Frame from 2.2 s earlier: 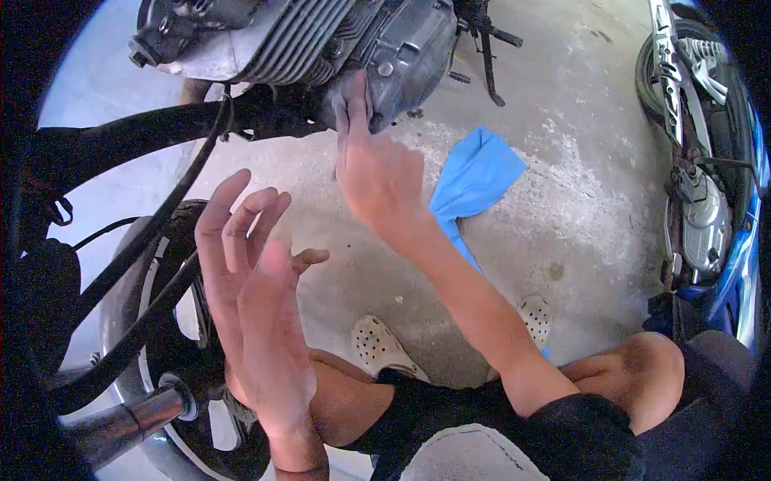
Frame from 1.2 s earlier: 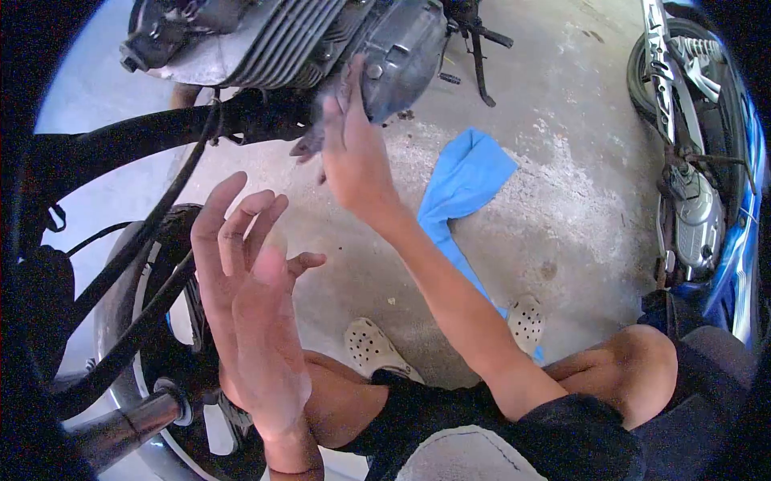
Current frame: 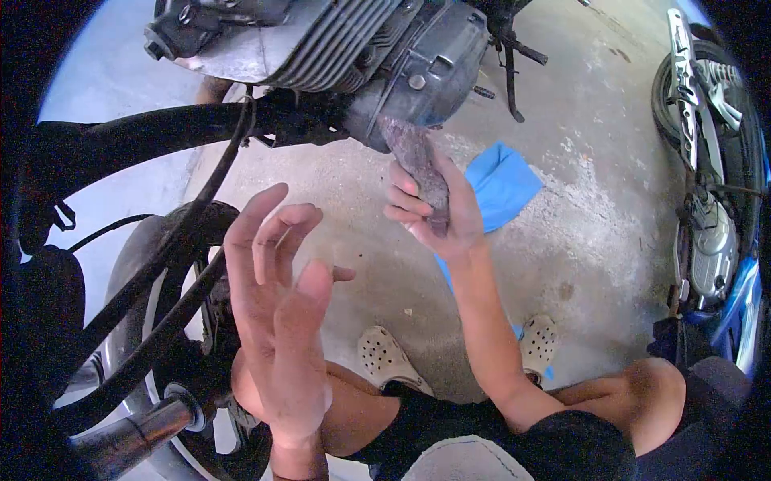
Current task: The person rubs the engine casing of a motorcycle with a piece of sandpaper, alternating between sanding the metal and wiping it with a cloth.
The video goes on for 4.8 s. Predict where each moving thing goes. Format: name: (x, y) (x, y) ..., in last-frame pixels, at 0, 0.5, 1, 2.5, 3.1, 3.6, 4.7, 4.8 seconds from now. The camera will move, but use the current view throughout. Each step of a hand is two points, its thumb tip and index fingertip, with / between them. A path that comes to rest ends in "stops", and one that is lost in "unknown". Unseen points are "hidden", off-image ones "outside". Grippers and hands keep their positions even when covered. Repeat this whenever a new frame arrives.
folded gray-purple sandpaper: (420, 168) (362, 121) (366, 115) (353, 121) (351, 114) (367, 108) (364, 113) (380, 92)
left hand: (309, 266)/(271, 193) (418, 307)/(392, 224) (424, 294)/(401, 219) (407, 331)/(355, 233) (393, 348)/(322, 250) (376, 334)/(298, 250) (370, 331)/(278, 236) (365, 331)/(278, 238)
right hand: (433, 146)/(400, 148) (374, 137)/(377, 104) (391, 150)/(392, 138) (368, 146)/(377, 138) (376, 148)/(369, 131) (403, 136)/(406, 135) (405, 148)/(409, 151) (404, 126)/(408, 131)

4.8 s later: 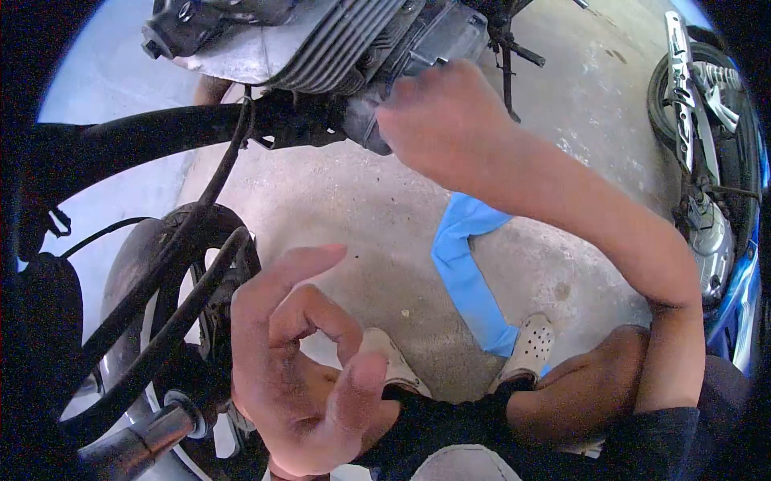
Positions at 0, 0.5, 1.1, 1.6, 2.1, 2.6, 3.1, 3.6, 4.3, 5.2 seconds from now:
folded gray-purple sandpaper: (381, 94) (374, 135) (372, 107) (374, 132) (361, 152) (396, 101) (425, 77) (424, 74) (417, 79) (457, 19)
left hand: (375, 340)/(280, 245) (405, 357)/(320, 254) (377, 340)/(298, 259) (379, 350)/(295, 252) (386, 369)/(295, 269) (352, 354)/(258, 275) (379, 369)/(280, 272) (398, 355)/(306, 269) (386, 403)/(284, 299) (389, 291)/(314, 221)
right hand: (405, 129)/(409, 134) (406, 156)/(399, 135) (422, 136)/(383, 98) (415, 145)/(386, 110) (391, 166)/(358, 137) (419, 131)/(402, 98) (433, 99)/(422, 75) (442, 102)/(415, 60) (434, 115)/(439, 115) (459, 31)/(454, 22)

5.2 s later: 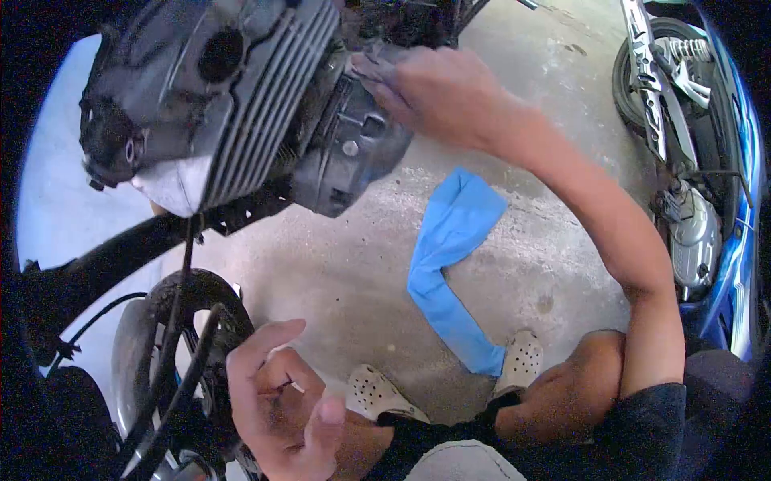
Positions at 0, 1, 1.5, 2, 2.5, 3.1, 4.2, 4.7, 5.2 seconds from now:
folded gray-purple sandpaper: (381, 67) (372, 67) (370, 60) (366, 54) (375, 65) (374, 57) (479, 59) (417, 62) (366, 55)
left hand: (320, 383)/(262, 320) (315, 410)/(256, 341) (328, 410)/(263, 341) (341, 381)/(287, 320) (348, 388)/(289, 326) (351, 361)/(305, 305) (366, 374)/(312, 316) (345, 387)/(292, 330) (361, 397)/(305, 337)
right hand: (382, 83)/(380, 70) (374, 82)/(390, 75) (379, 77)/(372, 59) (381, 73)/(377, 60) (395, 89)/(390, 74) (393, 79)/(388, 60) (480, 34)/(467, 49) (409, 80)/(393, 66) (368, 91)/(362, 50)

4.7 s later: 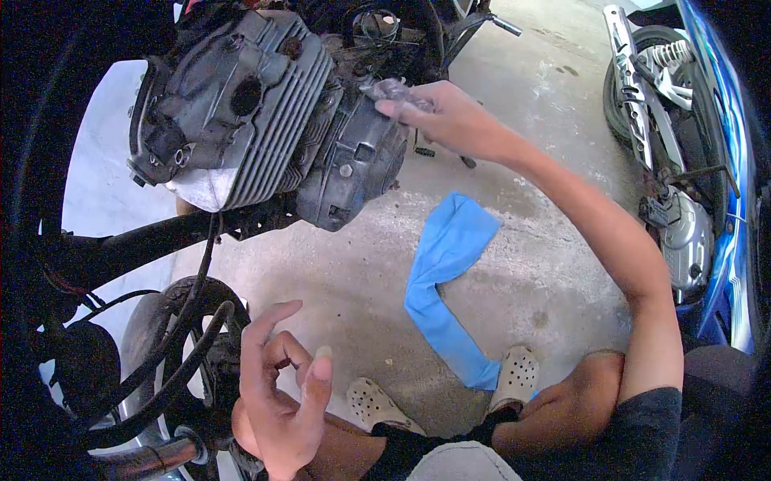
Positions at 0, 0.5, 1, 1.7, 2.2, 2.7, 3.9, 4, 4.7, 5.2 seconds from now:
folded gray-purple sandpaper: (399, 96) (357, 92) (369, 104) (353, 92) (362, 89) (366, 105) (360, 115) (378, 92) (387, 79) (373, 95)
left hand: (328, 355)/(289, 308) (340, 364)/(299, 312) (350, 351)/(306, 300) (352, 370)/(306, 315) (352, 369)/(298, 313) (355, 373)/(300, 320) (358, 367)/(303, 313) (348, 364)/(294, 314) (338, 364)/(289, 310) (346, 371)/(306, 314)
right hand: (391, 113)/(380, 100) (359, 122)/(355, 87) (385, 124)/(376, 110) (362, 108)/(369, 99) (367, 110)/(381, 103) (368, 131)/(376, 114) (385, 129)/(387, 124) (382, 105)/(384, 97) (384, 83)/(385, 80) (369, 116)/(355, 98)

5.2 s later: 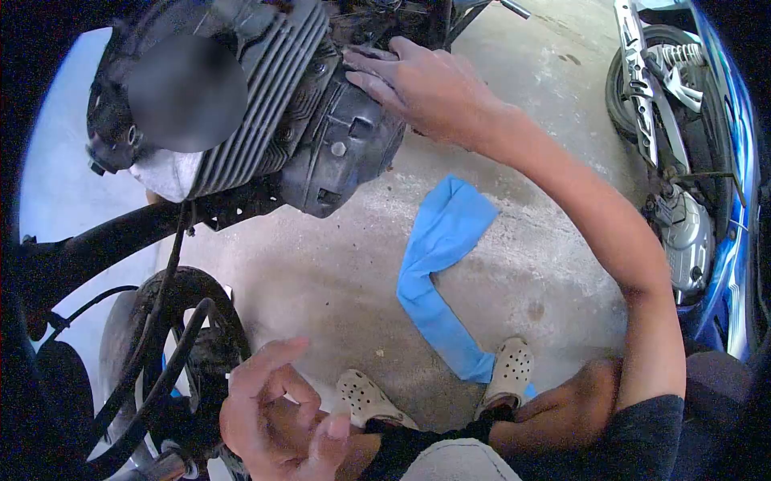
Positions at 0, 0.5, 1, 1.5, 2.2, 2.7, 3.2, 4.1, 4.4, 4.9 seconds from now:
folded gray-purple sandpaper: (373, 64) (421, 63) (351, 314) (293, 313) (376, 74) (365, 60) (357, 70) (359, 57) (357, 50) (367, 58)
left hand: (344, 396)/(293, 328) (324, 421)/(257, 344) (325, 360)/(263, 285) (290, 322)/(273, 312) (316, 319)/(258, 256) (315, 315)/(254, 258) (326, 313)/(238, 255) (321, 382)/(203, 285) (337, 402)/(196, 299) (362, 407)/(200, 301)
right hand: (368, 87)/(352, 66) (402, 40)/(399, 56) (327, 311)/(324, 302) (323, 404)/(292, 323) (379, 104)/(368, 82) (344, 102)/(366, 35) (338, 122)/(370, 65) (335, 105)/(351, 58) (342, 117)/(354, 56) (351, 99)/(361, 52)

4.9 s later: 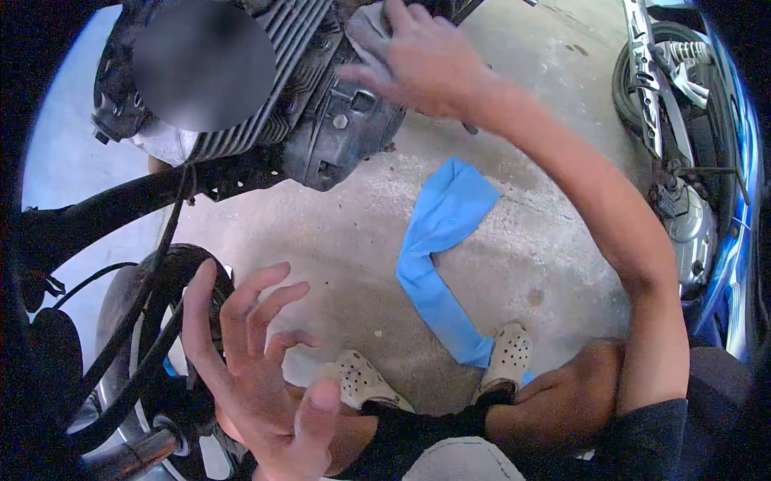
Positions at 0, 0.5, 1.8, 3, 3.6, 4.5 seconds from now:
folded gray-purple sandpaper: (371, 34) (377, 53) (365, 35) (439, 79) (491, 68) (386, 121)
left hand: (351, 369)/(194, 261) (314, 348)/(194, 253) (357, 301)/(241, 225) (327, 356)/(222, 253) (350, 321)/(303, 243) (326, 267)/(313, 221)
right hand: (354, 73)/(365, 28) (367, 99)/(359, 54) (340, 80)/(355, 19) (451, 65)/(439, 60) (506, 52)/(490, 52) (414, 86)/(410, 93)

